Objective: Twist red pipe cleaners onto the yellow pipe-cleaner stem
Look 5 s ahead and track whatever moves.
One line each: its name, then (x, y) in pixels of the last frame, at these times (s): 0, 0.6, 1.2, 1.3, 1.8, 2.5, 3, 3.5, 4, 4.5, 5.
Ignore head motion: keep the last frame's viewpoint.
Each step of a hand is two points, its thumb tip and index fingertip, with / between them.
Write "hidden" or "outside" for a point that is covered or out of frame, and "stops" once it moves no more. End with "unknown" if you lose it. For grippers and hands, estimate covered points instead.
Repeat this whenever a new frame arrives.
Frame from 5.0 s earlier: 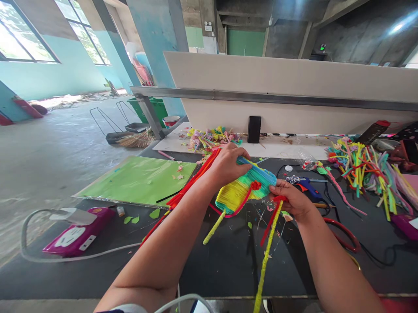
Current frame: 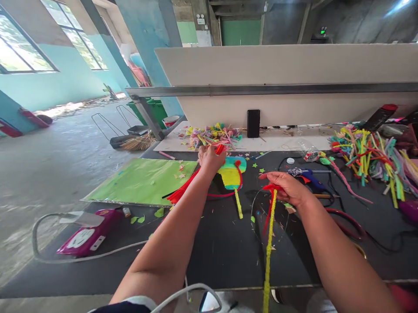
yellow pipe-cleaner stem with wire hoop: (269, 248) (270, 248) (267, 241) (264, 239) (269, 241) (254, 237) (254, 240) (256, 239) (260, 234) stops
red pipe cleaner: (272, 190) (274, 189) (268, 181) (268, 179) (273, 185) (277, 188) (275, 190) (274, 184) (275, 180) (271, 174) (274, 171)
left hand: (227, 152)/(221, 146) (267, 189)/(263, 191) (264, 183)/(262, 186) (265, 182)/(263, 185) (266, 184)/(262, 185) (275, 187)/(271, 188) (270, 189)/(267, 189) (268, 182)/(263, 183) (267, 179)/(263, 180) (269, 184)/(263, 183) (268, 182)/(266, 183)
right hand: (268, 176)/(261, 179) (268, 176)/(264, 180) (269, 180)/(268, 182) (270, 179)/(269, 181) (271, 190)/(266, 182) (276, 189)/(270, 173) (274, 190)/(267, 176) (273, 182)/(267, 170) (268, 180)/(268, 178) stops

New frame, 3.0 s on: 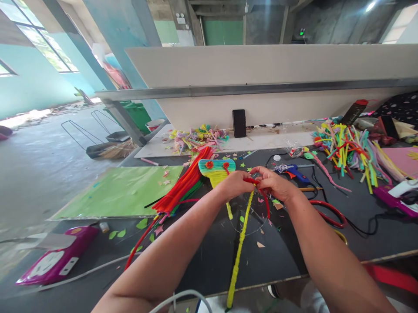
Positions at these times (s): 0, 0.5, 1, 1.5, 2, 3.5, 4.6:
yellow pipe-cleaner stem with wire hoop: (242, 240) (243, 239) (247, 233) (246, 235) (247, 235) (254, 234) (264, 229)
red pipe cleaner: (260, 188) (259, 182) (259, 178) (256, 173) (258, 169) (258, 172) (255, 173)
left hand: (255, 188)/(252, 188) (252, 181)/(248, 182) (251, 178)/(248, 179) (254, 183)/(249, 182) (252, 181)/(251, 182) (251, 172)/(246, 177) (248, 174)/(244, 177)
right hand: (260, 188)/(252, 175) (257, 180)/(251, 169) (253, 179)/(253, 177) (252, 176)/(252, 177) (253, 176)/(254, 175) (253, 173)/(257, 172) (256, 171)/(260, 171)

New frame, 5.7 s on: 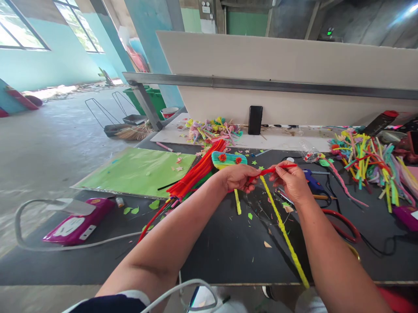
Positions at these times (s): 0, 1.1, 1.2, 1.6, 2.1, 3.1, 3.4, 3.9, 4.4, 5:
yellow pipe-cleaner stem with wire hoop: (282, 227) (281, 228) (281, 228) (279, 229) (271, 230) (274, 228) (271, 225) (271, 226) (268, 228) (270, 232)
right hand: (276, 168)/(277, 168) (275, 169)/(276, 169) (274, 169)/(276, 169) (276, 171)/(278, 171) (276, 171)/(279, 169) (279, 168)/(279, 166) (280, 166)/(279, 166) (271, 171)/(269, 172) (271, 171)/(270, 172) (270, 173)/(274, 177)

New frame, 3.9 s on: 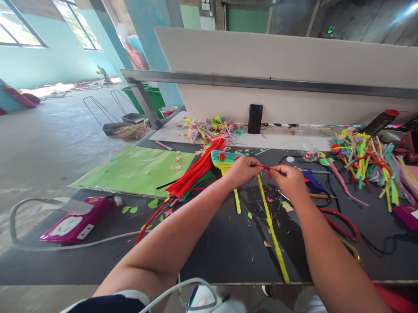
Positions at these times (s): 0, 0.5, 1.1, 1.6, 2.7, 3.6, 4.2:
right hand: (271, 170)/(269, 171) (271, 170)/(270, 171) (270, 172)/(274, 177) (272, 171)/(271, 173) (272, 171)/(272, 175) (271, 173)/(272, 176) (273, 171)/(276, 176)

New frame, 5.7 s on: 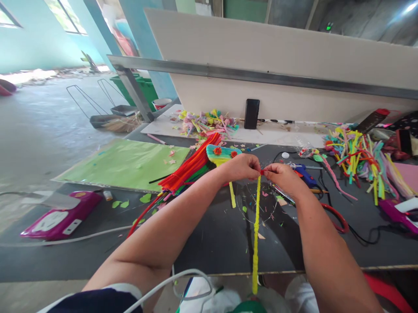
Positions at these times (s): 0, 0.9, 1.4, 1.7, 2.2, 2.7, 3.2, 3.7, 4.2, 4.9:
left hand: (257, 176)/(260, 174) (255, 171)/(255, 173) (252, 173)/(254, 175) (252, 173)/(255, 175) (255, 174)/(258, 176) (257, 175)/(260, 173) (257, 174)/(263, 169) (256, 168)/(258, 164) (253, 171)/(252, 174) (197, 143)/(198, 144)

